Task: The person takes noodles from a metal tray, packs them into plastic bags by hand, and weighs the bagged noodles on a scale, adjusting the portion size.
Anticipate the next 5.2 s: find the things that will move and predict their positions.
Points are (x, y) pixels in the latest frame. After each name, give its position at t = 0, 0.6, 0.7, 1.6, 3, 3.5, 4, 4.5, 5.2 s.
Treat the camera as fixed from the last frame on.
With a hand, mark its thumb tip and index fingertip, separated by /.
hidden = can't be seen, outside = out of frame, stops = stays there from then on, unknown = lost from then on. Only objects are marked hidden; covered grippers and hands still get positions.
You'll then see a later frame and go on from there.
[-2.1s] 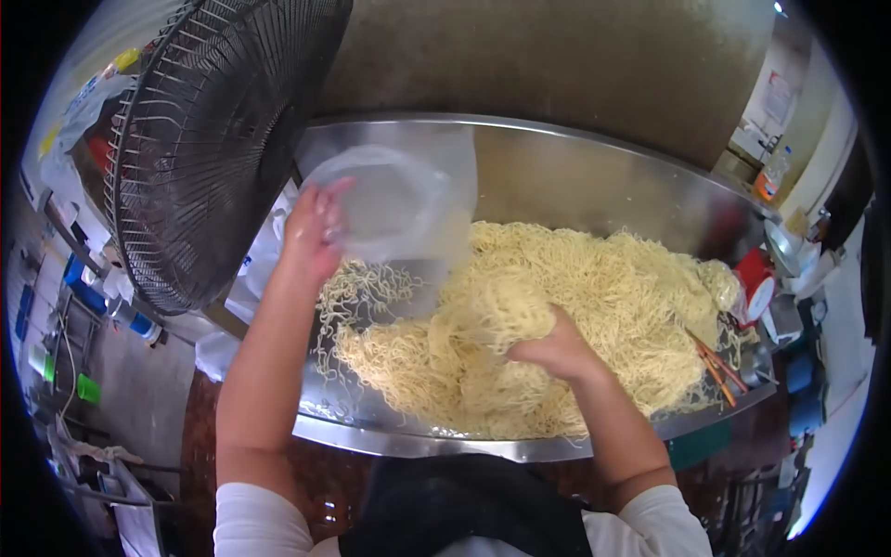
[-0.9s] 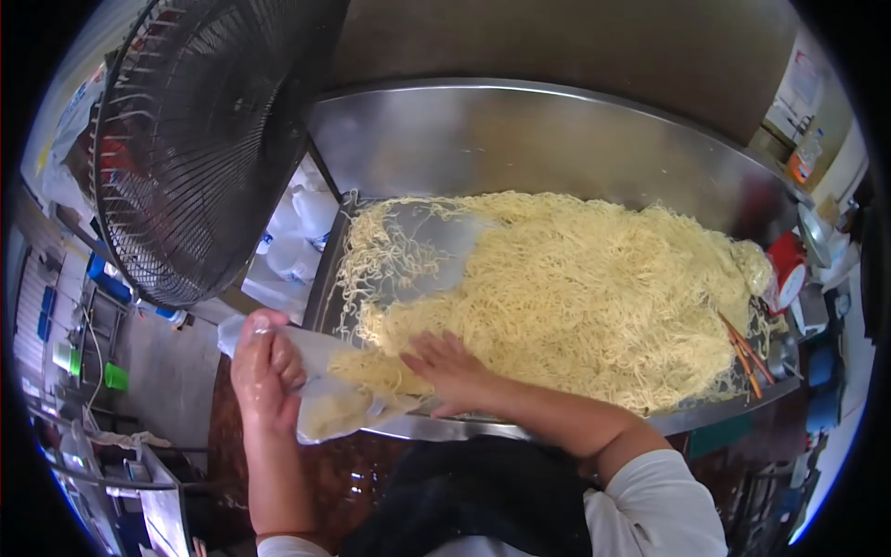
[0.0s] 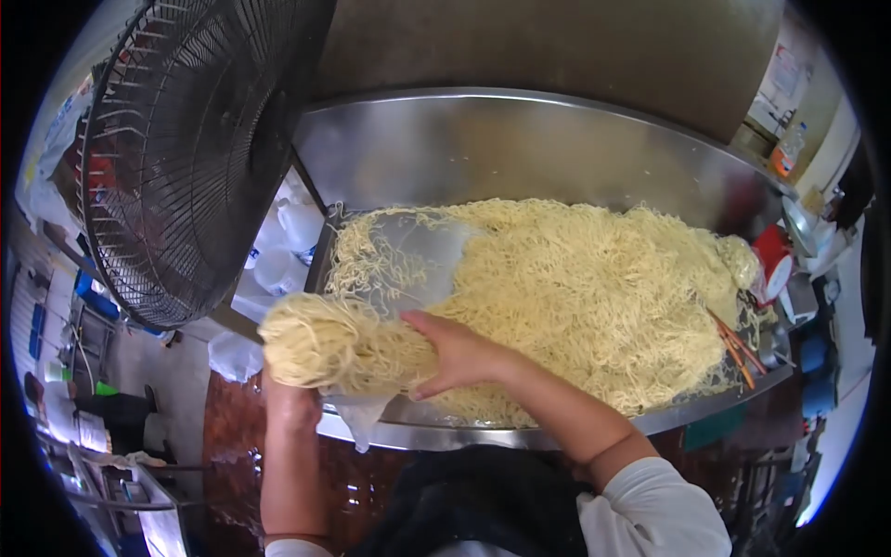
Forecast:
clear plastic bag: (355, 401) (370, 389) (382, 394) (452, 364) (424, 365) (432, 389) (414, 389) (429, 388) (410, 388)
portion of yellow noodles: (341, 348) (330, 257) (342, 261) (411, 238) (437, 360) (437, 361) (417, 377) (437, 346) (412, 379)
left hand: (303, 339)/(303, 314) (145, 350)/(165, 276) (163, 333)/(189, 260) (355, 228)/(374, 182) (475, 367)/(477, 333) (431, 372)/(425, 356) (389, 405)/(388, 387) (453, 365)/(452, 342) (371, 407)/(369, 385)
right hand: (412, 381)/(400, 317) (522, 183)/(563, 130) (569, 198)/(600, 153) (507, 309)/(500, 262) (452, 366)/(455, 351) (612, 283)/(607, 268) (456, 375)/(451, 348) (446, 365)/(446, 340) (454, 376)/(444, 325)

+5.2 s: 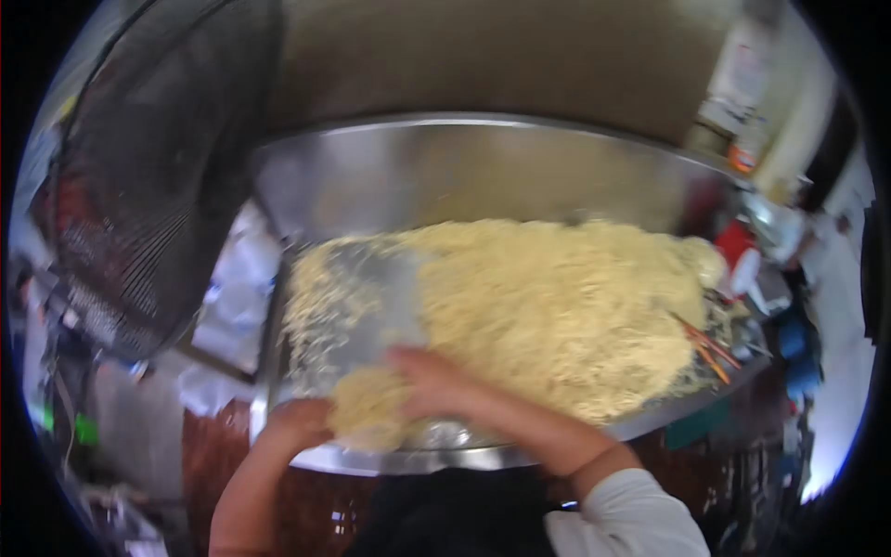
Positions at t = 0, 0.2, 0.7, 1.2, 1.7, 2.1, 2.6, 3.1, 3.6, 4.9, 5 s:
clear plastic bag: (369, 415) (357, 415) (391, 425) (361, 418) (369, 422) (379, 413) (359, 413) (360, 417) (359, 419) (357, 418) (365, 425)
portion of yellow noodles: (369, 407) (364, 410) (380, 402) (364, 410) (366, 410) (387, 413) (357, 414) (358, 416) (358, 424) (357, 423) (364, 432)
left hand: (332, 436)/(329, 414) (311, 436)/(321, 406) (401, 412)/(402, 395) (339, 446)/(324, 427) (393, 406)/(395, 388) (381, 432)/(378, 418) (330, 433)/(326, 428) (329, 424)/(334, 403) (327, 409)/(339, 401) (306, 431)/(307, 411) (301, 429)/(307, 413)
right hand: (409, 402)/(396, 353) (398, 421)/(393, 387) (380, 400)/(376, 383) (401, 423)/(395, 381) (360, 402)/(361, 391) (428, 407)/(439, 401) (424, 372)/(432, 368) (379, 398)/(380, 391) (355, 402)/(353, 396) (401, 391)/(389, 384) (409, 414)/(398, 409)

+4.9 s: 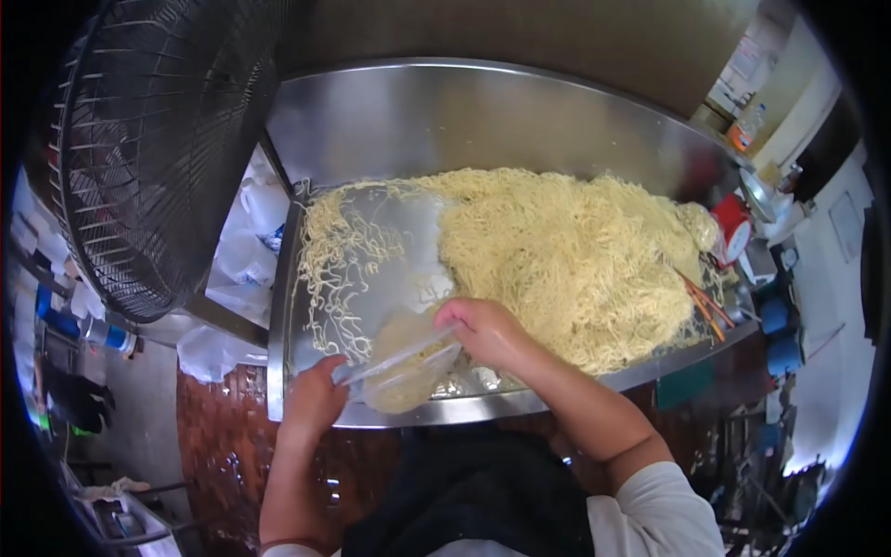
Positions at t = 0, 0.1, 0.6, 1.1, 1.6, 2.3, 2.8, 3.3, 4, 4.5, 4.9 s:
clear plastic bag: (406, 362) (417, 368) (675, 402) (766, 319) (816, 246) (789, 196) (786, 202) (790, 207) (776, 204) (787, 204) (788, 206)
portion of yellow noodles: (406, 368) (417, 376) (672, 411) (767, 319) (813, 252) (787, 203) (785, 208) (789, 211) (775, 208) (786, 211) (787, 211)
left hand: (347, 384)/(345, 361) (338, 382)/(343, 363) (678, 355)/(678, 372) (751, 285)/(756, 290) (814, 205)/(815, 208) (784, 162)/(786, 163) (784, 167)/(780, 163) (788, 184)/(782, 168) (780, 189)/(777, 187) (785, 177)/(780, 174) (794, 167)/(791, 167)
right hand: (456, 328)/(441, 321) (472, 349)/(460, 346) (684, 414)/(682, 411) (772, 363)/(774, 359) (833, 268)/(835, 267) (802, 204)/(801, 202) (800, 205)/(795, 200) (804, 198)/(802, 195) (780, 195)/(778, 192) (794, 184)/(792, 181) (792, 188)/(788, 184)

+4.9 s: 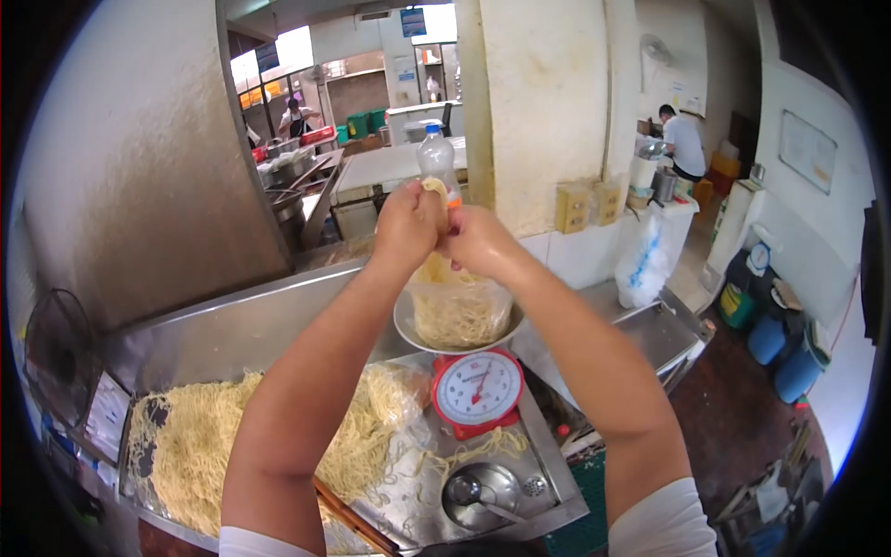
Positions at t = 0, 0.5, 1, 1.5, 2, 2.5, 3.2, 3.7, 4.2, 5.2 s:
small bunch of noodle strands: (436, 198) (378, 159) (124, 230) hidden hidden hidden hidden hidden hidden hidden
small bunch of noodle strands: hidden hidden hidden hidden hidden (460, 207) (348, 186) (389, 194) (293, 104) hidden
left hand: (425, 192)/(436, 198) (327, 72)/(346, 66) (84, 97)/(94, 86) (129, 382)/(130, 380) (228, 251)/(232, 245) (464, 216)/(471, 217) (316, 102)/(329, 100) (372, 174)/(388, 182) (245, 58)/(271, 68) (203, 363)/(205, 367)
right hand: (431, 251)/(436, 245) (463, 274)/(461, 268) (479, 267)/(467, 253) (487, 253)/(489, 242) (463, 258)/(462, 257) (472, 221)/(478, 220) (424, 240)/(424, 232) (395, 184)/(393, 200) (390, 250)/(394, 249) (503, 258)/(508, 246)

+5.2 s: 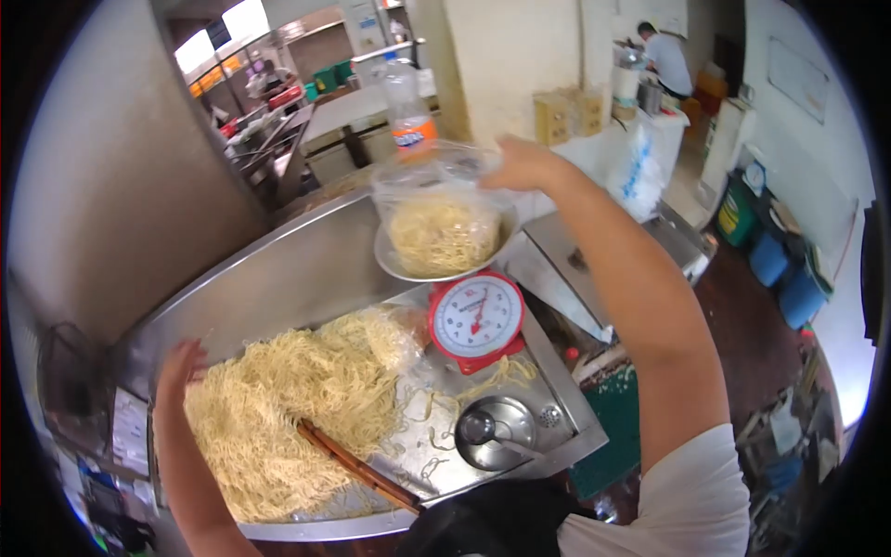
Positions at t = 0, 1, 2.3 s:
clear plastic bag: (439, 212) (267, 512) (295, 504)
portion of yellow noodles: (440, 234) (270, 529) (301, 518)
left hand: (195, 345)/(199, 349) (234, 473)/(250, 479) (279, 489)/(287, 484)
right hand: (480, 170)/(484, 158) (283, 477)/(280, 475) (282, 489)/(285, 488)

